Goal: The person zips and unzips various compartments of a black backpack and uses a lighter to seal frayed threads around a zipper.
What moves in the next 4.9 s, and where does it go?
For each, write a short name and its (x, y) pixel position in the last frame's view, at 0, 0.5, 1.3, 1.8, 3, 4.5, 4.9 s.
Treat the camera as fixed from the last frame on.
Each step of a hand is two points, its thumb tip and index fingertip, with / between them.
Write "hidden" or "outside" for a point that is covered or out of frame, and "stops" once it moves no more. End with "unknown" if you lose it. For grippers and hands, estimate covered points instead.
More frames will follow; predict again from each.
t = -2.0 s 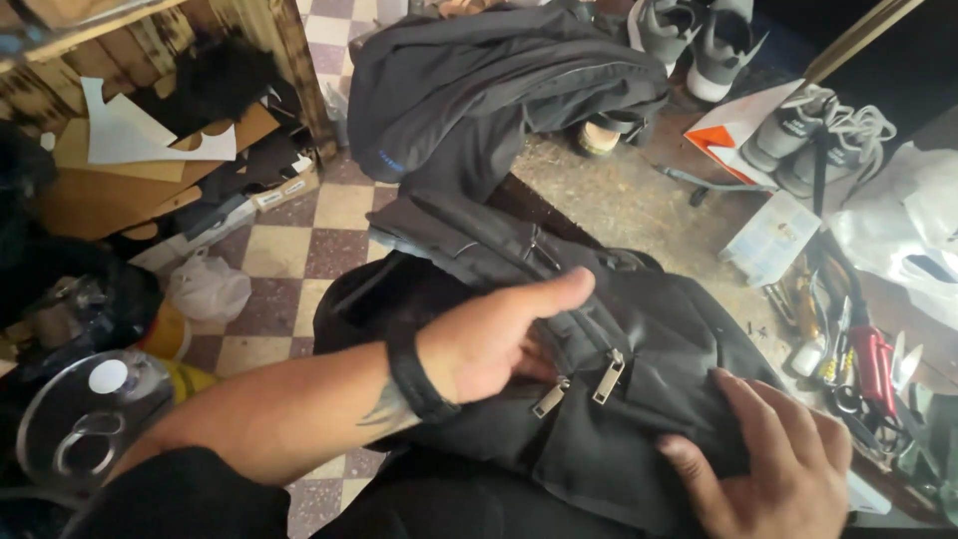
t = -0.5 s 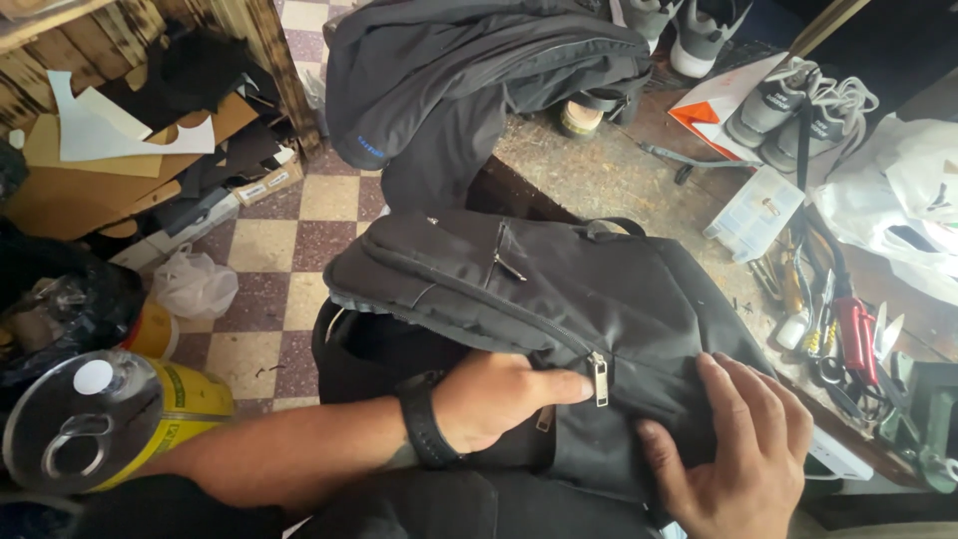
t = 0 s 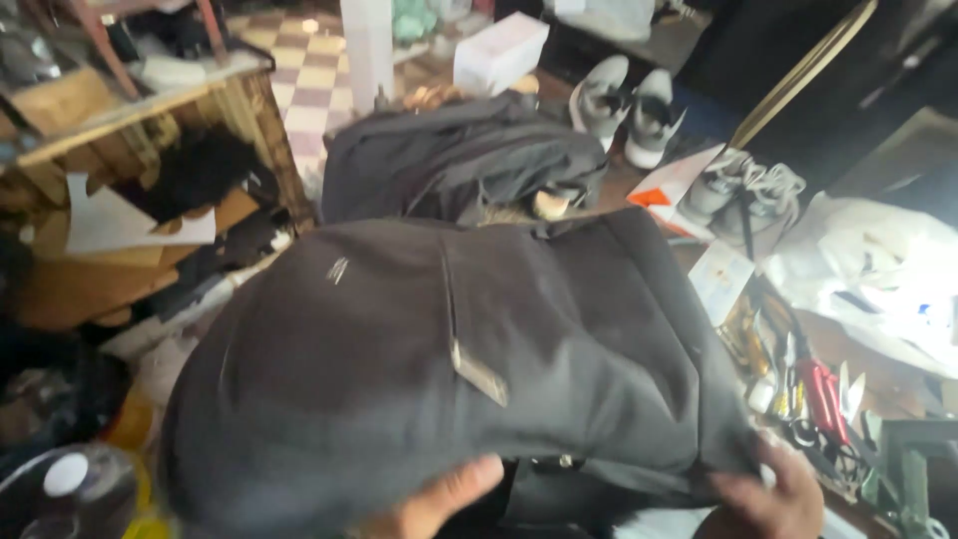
black backpack: (457, 367) (481, 351) (505, 376) (503, 377) (522, 383) (506, 388) (502, 396)
left hand: (496, 465)/(485, 427) (505, 489)/(518, 476) (497, 280)/(498, 298) (522, 323)/(510, 323) (515, 368)/(513, 361) (452, 371)/(464, 370) (530, 362)/(542, 365)
right hand: (736, 501)/(734, 458) (645, 354)/(646, 352) (682, 392)/(680, 375) (688, 370)/(711, 352) unknown

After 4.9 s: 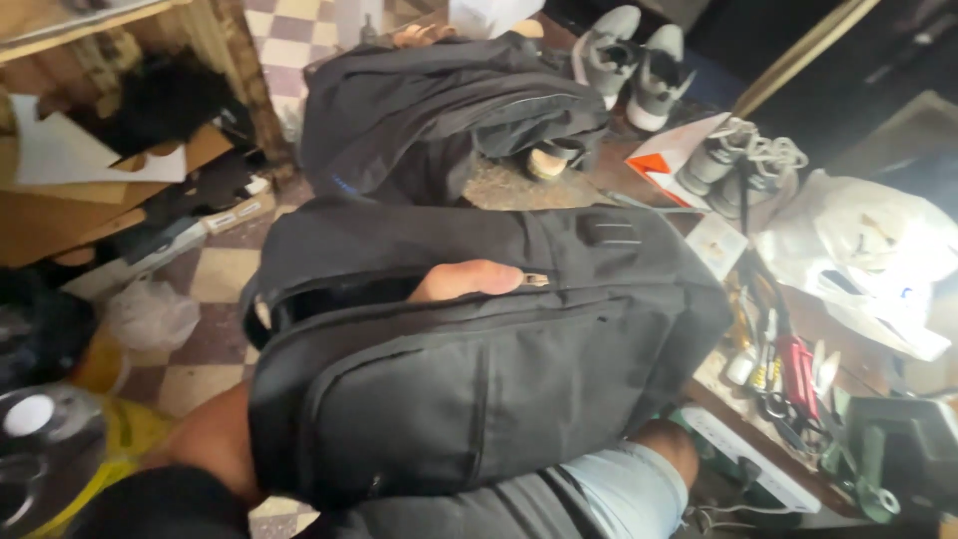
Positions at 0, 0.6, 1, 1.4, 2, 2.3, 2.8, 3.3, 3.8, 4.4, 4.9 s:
black backpack: (486, 352) (496, 351) (495, 348) (483, 354) (482, 351) (500, 346) (514, 324) (536, 314) (527, 330) (537, 353) (570, 332)
left hand: (518, 318)/(529, 323) (582, 298)/(594, 308) (533, 271)/(530, 307) (548, 334)/(525, 272) (540, 260)/(529, 249) (510, 227)/(488, 242) (360, 195)/(334, 217) (389, 252)/(404, 207) (439, 238)/(473, 219) (452, 221)/(469, 234) (453, 285)/(454, 283)

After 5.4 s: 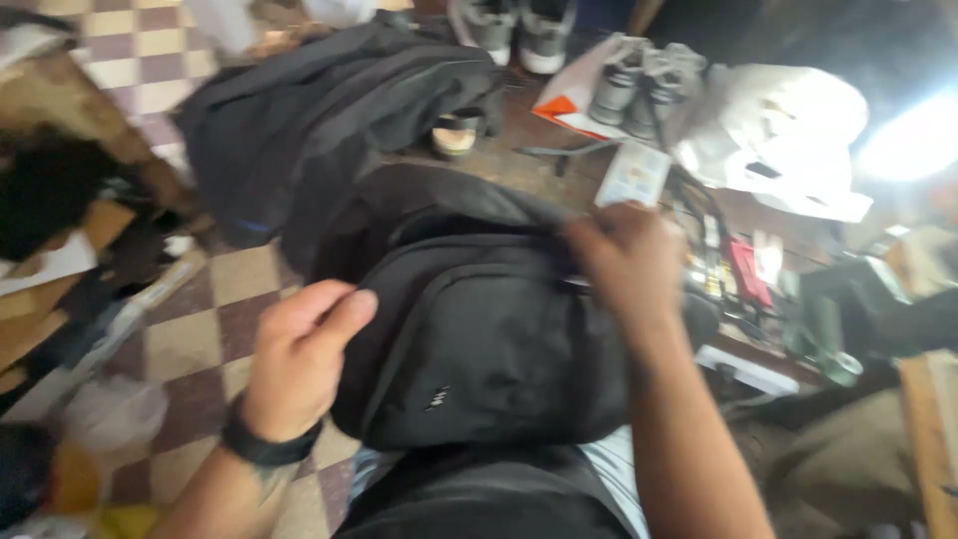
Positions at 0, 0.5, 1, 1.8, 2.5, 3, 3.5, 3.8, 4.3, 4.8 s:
black backpack: (501, 322) (487, 314) (484, 258) (496, 232) (477, 255) (473, 266) (460, 266) (445, 262) (439, 273) (459, 255)
metal zipper slider with pull tab: hidden hidden hidden hidden hidden (464, 237) (357, 158) (350, 154) (357, 191) (453, 76)
left hand: (367, 297)/(362, 317) (356, 413)/(377, 358) (331, 201)/(352, 181) (421, 146)/(418, 115) (471, 265)/(455, 223) (473, 277)/(455, 242) (456, 292)/(447, 271) (419, 292)/(414, 258) (384, 198)/(352, 183) (382, 247)/(349, 219)
right hand: (567, 220)/(584, 248) (589, 190)/(598, 197) (517, 342)/(534, 295) (553, 288)/(518, 267) (521, 287)/(508, 300) (461, 224)/(468, 221) (352, 141)/(351, 136) (348, 137)/(356, 145) (330, 175)/(341, 168) (444, 63)/(453, 65)

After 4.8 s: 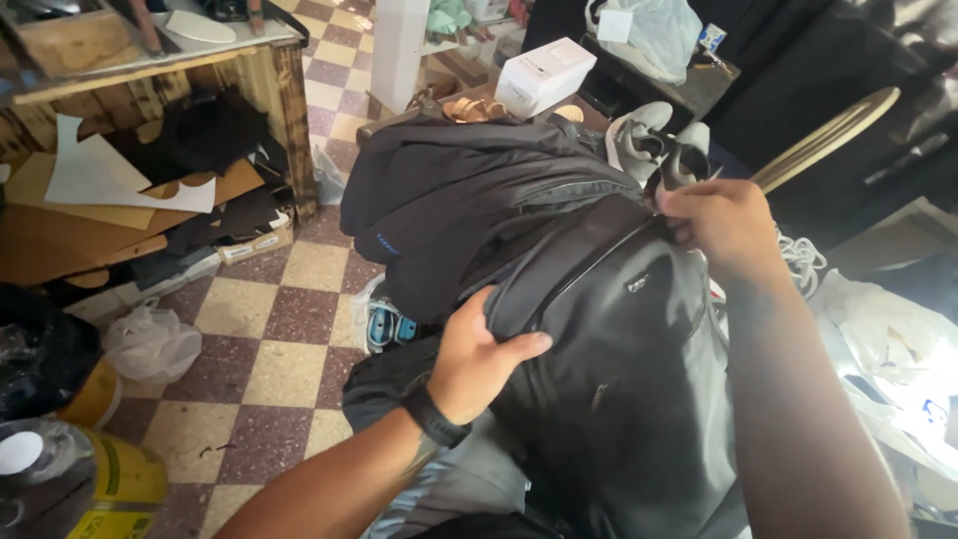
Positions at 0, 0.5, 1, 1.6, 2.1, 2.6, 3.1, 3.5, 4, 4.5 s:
black backpack: (614, 367) (615, 380) (615, 399) (605, 406) (621, 412) (619, 411) (623, 409) (622, 405) (696, 412) (642, 435)
metal zipper slider with pull tab: (660, 216) (649, 242) (661, 266) (702, 359) (743, 399) (741, 400) (740, 406) (726, 409) (770, 495) (770, 495)
left hand: (561, 336)/(533, 296) (592, 298)/(581, 240) (589, 285)/(571, 282) (551, 298)/(539, 293) (565, 310)/(575, 291) (655, 344)/(653, 343) (685, 367)/(674, 362) (665, 381)/(654, 364) (686, 443)/(720, 438) (662, 475)/(669, 463)
right hand: (660, 204)/(662, 206) (647, 226)/(651, 237) (660, 256)/(671, 277) (712, 353)/(708, 372) (750, 402)/(746, 433) (752, 402)/(734, 417) (748, 411)/(733, 423) (756, 425)/(744, 421) outside/(764, 478) outside

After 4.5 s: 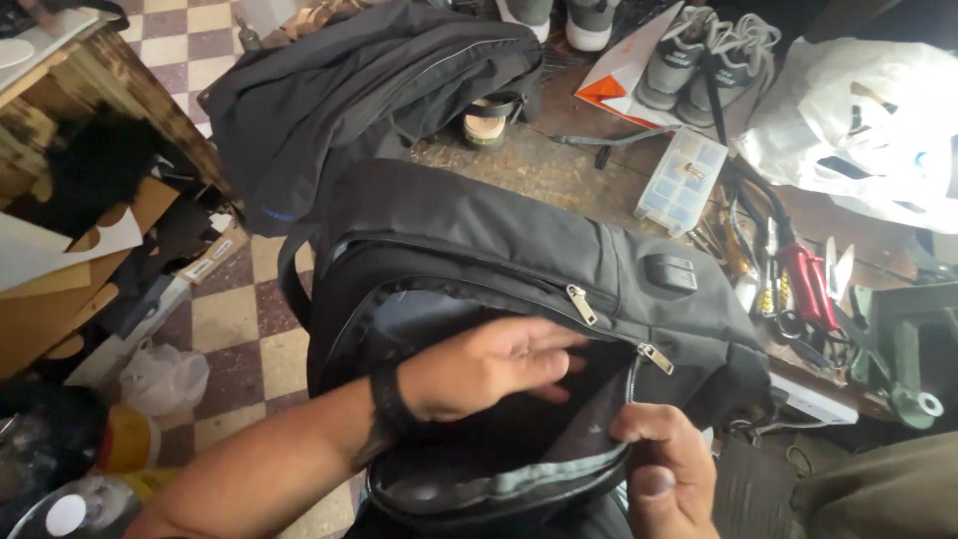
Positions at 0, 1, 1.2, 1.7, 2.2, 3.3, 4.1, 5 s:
black backpack: (531, 329) (520, 345) (516, 342) (534, 355) (522, 347) (510, 333) (531, 314) (536, 341)
metal zipper slider with pull tab: (656, 358) (656, 358) (656, 358) (654, 353) (647, 350) (641, 332) (649, 295) (641, 320)
left hand: (563, 363)/(583, 343) (613, 334)/(582, 369) (610, 328)/(604, 347) (634, 346)/(633, 341) (627, 356)/(639, 329) (592, 348)/(606, 328) (597, 350)/(630, 326) (603, 328)/(639, 304)
right hand: (657, 482)/(616, 440) (577, 478)/(576, 397) (650, 411)/(660, 372) (639, 374)/(646, 370) (644, 352)/(648, 348) (652, 342)/(650, 345) (656, 304)/(651, 306) (638, 336)/(635, 329)

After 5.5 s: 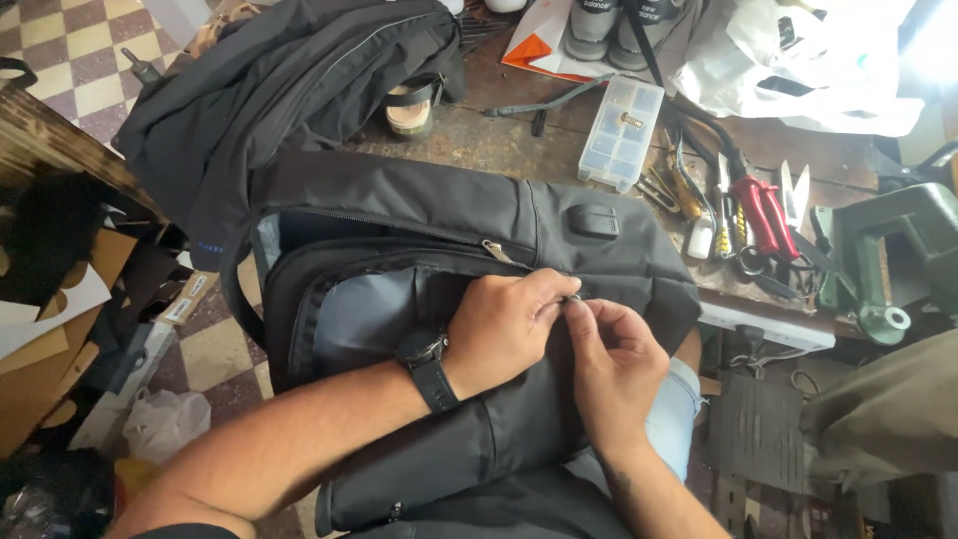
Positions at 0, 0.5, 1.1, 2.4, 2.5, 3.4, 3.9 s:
black backpack: (472, 329) (459, 321) (445, 296) (463, 309) (466, 310) (467, 334) (467, 337)
metal zipper slider with pull tab: (573, 299) (653, 288) hidden (620, 137) stops
white lighter: (700, 238) (700, 238) (700, 238) (698, 250) (716, 263) (625, 344) (622, 334)
left hand: (552, 304)/(574, 285) (543, 294)/(556, 275) (545, 291)/(555, 275) (553, 295)/(565, 272) (554, 296)/(563, 282) (564, 294)/(577, 281) (564, 296)/(578, 284)
right hand: (577, 305)/(579, 309) (663, 294)/(665, 303) (636, 152)/(641, 164) (693, 259)/(716, 270) (712, 279)/(727, 292) (620, 349)/(618, 316) (617, 336)/(622, 312)

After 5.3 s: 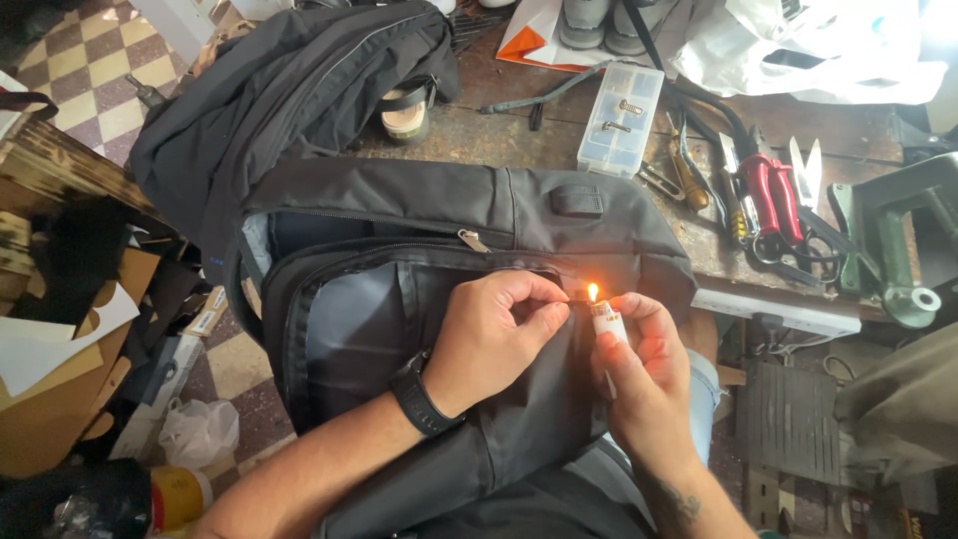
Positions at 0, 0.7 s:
white lighter: (609, 329) (647, 315)
right hand: (605, 334)/(613, 310) (632, 332)/(647, 298)

